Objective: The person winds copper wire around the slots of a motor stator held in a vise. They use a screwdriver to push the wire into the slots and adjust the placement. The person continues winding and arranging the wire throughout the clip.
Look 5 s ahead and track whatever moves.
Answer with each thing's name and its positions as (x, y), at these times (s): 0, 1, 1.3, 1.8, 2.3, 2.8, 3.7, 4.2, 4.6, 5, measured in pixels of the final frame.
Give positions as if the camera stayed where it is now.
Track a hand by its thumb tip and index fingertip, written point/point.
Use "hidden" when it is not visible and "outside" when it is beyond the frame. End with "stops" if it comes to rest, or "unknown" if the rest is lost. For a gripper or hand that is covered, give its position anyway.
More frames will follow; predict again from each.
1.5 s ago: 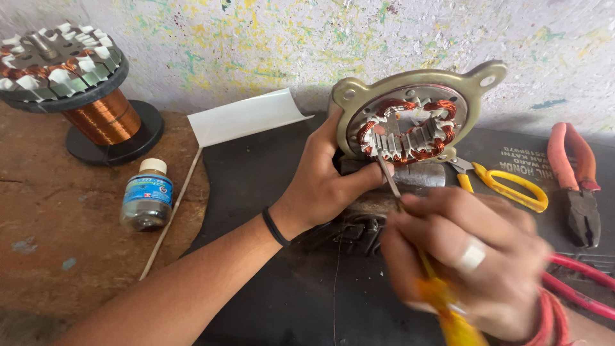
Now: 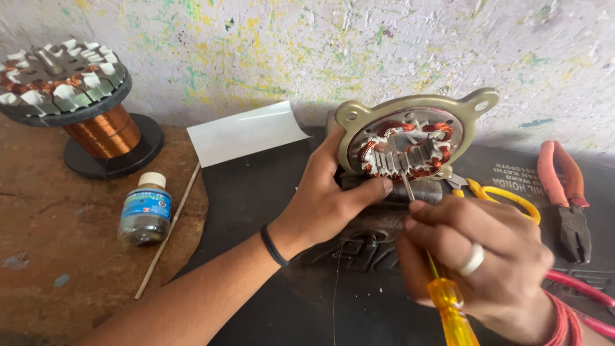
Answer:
yellow-handled screwdriver: (434, 272) (483, 182) hidden hidden hidden (502, 218) (502, 218) (502, 218) hidden hidden
thin copper wire strand: (337, 279) (337, 279) (337, 279) (337, 279) (337, 279) (337, 279) (337, 279) (356, 268) (393, 269) (412, 264)
left hand: (389, 184)/(387, 138) (391, 189)/(389, 138) (395, 186)/(391, 136) (388, 185)/(377, 127) (379, 184)/(372, 124) (375, 179)/(369, 133) (355, 171)/(359, 129) (372, 172)/(368, 122) (379, 180)/(373, 128) (382, 183)/(376, 126)
right hand: (403, 214)/(414, 221) (475, 180)/(484, 163) (415, 185)/(408, 132) (394, 183)/(397, 143) (389, 186)/(402, 132) (385, 184)/(391, 139) (410, 208)/(420, 204) (357, 247)/(374, 242) (391, 250)/(395, 243) (420, 193)/(430, 185)

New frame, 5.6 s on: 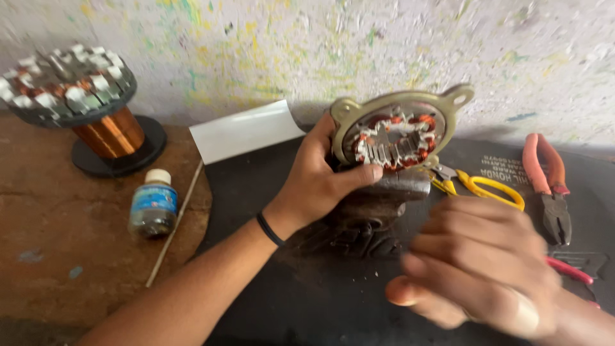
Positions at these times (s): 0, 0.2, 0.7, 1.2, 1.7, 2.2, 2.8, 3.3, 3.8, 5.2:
thin copper wire strand: (401, 268) (401, 277) (442, 247) (423, 196) (405, 168) (403, 208) (401, 246) (387, 238) (384, 240) (377, 230)
left hand: (380, 173)/(370, 122) (378, 170)/(371, 121) (375, 172)/(363, 120) (378, 173)/(367, 118) (379, 176)/(374, 121) (384, 177)/(381, 134) (386, 178)/(385, 136) (344, 169)/(375, 151) (344, 168)/(368, 157) (383, 165)/(380, 130)
right hand: (383, 292)/(406, 260) (357, 266)/(373, 223) (410, 207)/(412, 193) (421, 195)/(420, 184) (407, 163)/(413, 152) (425, 194)/(430, 165) (406, 192)/(412, 194) (384, 180)/(390, 193) (382, 187)/(382, 183) (396, 181)/(391, 145)

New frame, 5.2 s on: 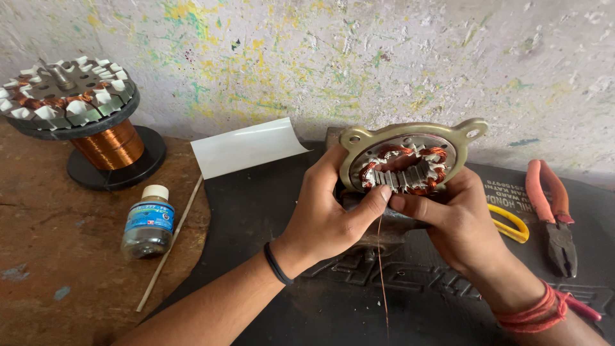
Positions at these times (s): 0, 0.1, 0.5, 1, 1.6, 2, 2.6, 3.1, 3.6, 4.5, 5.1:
thin copper wire strand: (380, 255) (380, 255) (382, 261) (383, 253) (380, 268) (387, 268) (401, 262) (404, 261) (400, 262) (413, 291) (413, 280)
left hand: (387, 188)/(385, 152) (388, 188)/(383, 151) (366, 206)/(311, 229) (402, 275)/(380, 318) (391, 216)/(383, 288) (369, 210)/(378, 263) (386, 206)/(389, 192) (389, 198)/(392, 186) (379, 208)/(380, 207) (372, 196)/(366, 151) (389, 195)/(379, 151)
right hand: (399, 203)/(394, 166) (400, 201)/(394, 164) (397, 202)/(390, 161) (391, 191)/(385, 163) (399, 198)/(395, 158) (413, 198)/(399, 156) (463, 183)/(404, 153) (479, 151)/(394, 156) (474, 158)/(409, 152) (385, 225)/(395, 218) (392, 224)/(401, 214)

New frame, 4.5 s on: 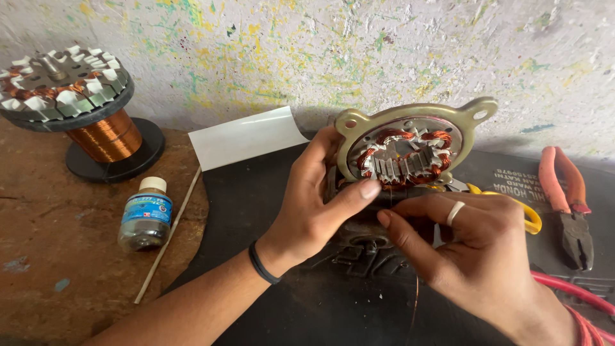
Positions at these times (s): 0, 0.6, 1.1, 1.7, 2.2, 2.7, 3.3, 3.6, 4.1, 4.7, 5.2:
thin copper wire strand: (416, 284) (414, 273) (403, 260) (404, 263) (395, 277) (385, 280) (386, 252) (382, 255) (359, 253) stops
left hand: (373, 187)/(367, 139) (392, 186)/(382, 139) (389, 191)/(392, 143) (393, 194)/(396, 167) (389, 197)/(393, 164) (386, 190)/(392, 160) (384, 188)/(387, 165) (403, 185)/(386, 160) (398, 182)/(388, 155) (400, 188)/(376, 161) (398, 192)/(378, 163)
right hand: (388, 216)/(398, 209) (395, 215)/(405, 205) (407, 196)/(415, 183) (411, 195)/(423, 192) (395, 218)/(405, 211) (389, 230)/(401, 213) (412, 194)/(414, 173) (407, 202)/(413, 189) (452, 179)/(488, 124) (483, 208)/(422, 159) (461, 208)/(413, 152)

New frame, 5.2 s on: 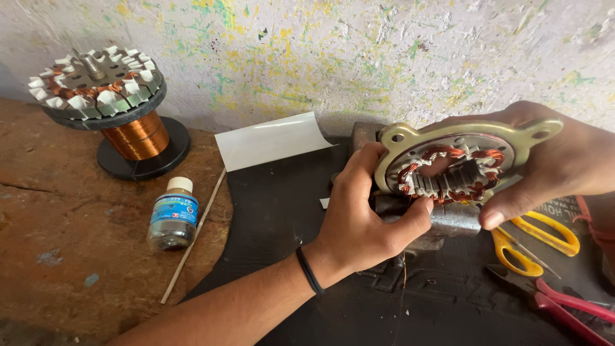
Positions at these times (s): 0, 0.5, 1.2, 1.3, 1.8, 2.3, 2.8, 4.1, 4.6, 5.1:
thin copper wire strand: (405, 271) (405, 271) (405, 271) (405, 271) (405, 271) (405, 271) (405, 271) (405, 271) (405, 271) (404, 284)
left hand: (426, 204)/(407, 173) (428, 204)/(407, 178) (421, 212)/(413, 175) (419, 209)/(413, 180) (406, 205)/(404, 155) (403, 197)/(405, 154) (404, 200)/(407, 154) (399, 197)/(403, 164) (405, 201)/(407, 153) (393, 195)/(407, 155)
right hand: (489, 223)/(438, 162) (455, 213)/(435, 163) (436, 215)/(444, 155) (433, 212)/(439, 156) (419, 204)/(428, 151) (412, 195)/(411, 158) (410, 201)/(420, 147) (413, 199)/(420, 157) (484, 198)/(517, 131) (392, 265)/(431, 255)

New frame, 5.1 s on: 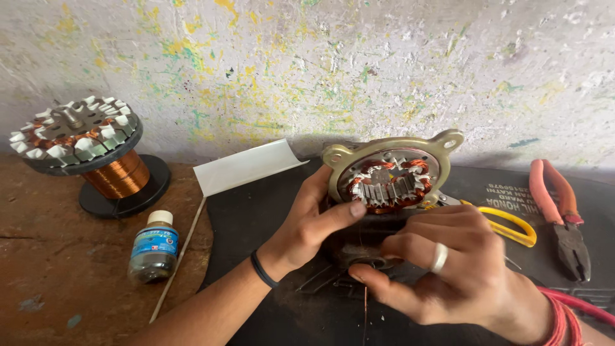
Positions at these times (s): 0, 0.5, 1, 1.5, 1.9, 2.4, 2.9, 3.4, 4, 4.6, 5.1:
thin copper wire strand: (366, 288) (367, 271) (377, 281) (415, 294) (423, 309) (421, 278) (420, 252) (419, 231) (415, 196) (469, 267) (444, 273)
left hand: (360, 207)/(372, 169) (374, 211)/(377, 171) (375, 213)/(377, 172) (376, 211)/(372, 163) (379, 208)/(378, 165) (380, 208)/(377, 168) (379, 209)/(377, 165) (380, 209)/(378, 166) (385, 216)/(383, 165) (392, 217)/(387, 170) (392, 220)/(385, 173)
right hand: (365, 273)/(399, 260) (403, 309)/(440, 297) (408, 312)/(438, 286) (399, 255)/(401, 243) (501, 287)/(509, 283) (444, 334)/(443, 333) (439, 233)/(427, 219) (420, 233)/(425, 223) (416, 182)/(423, 183) (424, 190)/(422, 175) (395, 201)/(393, 176)

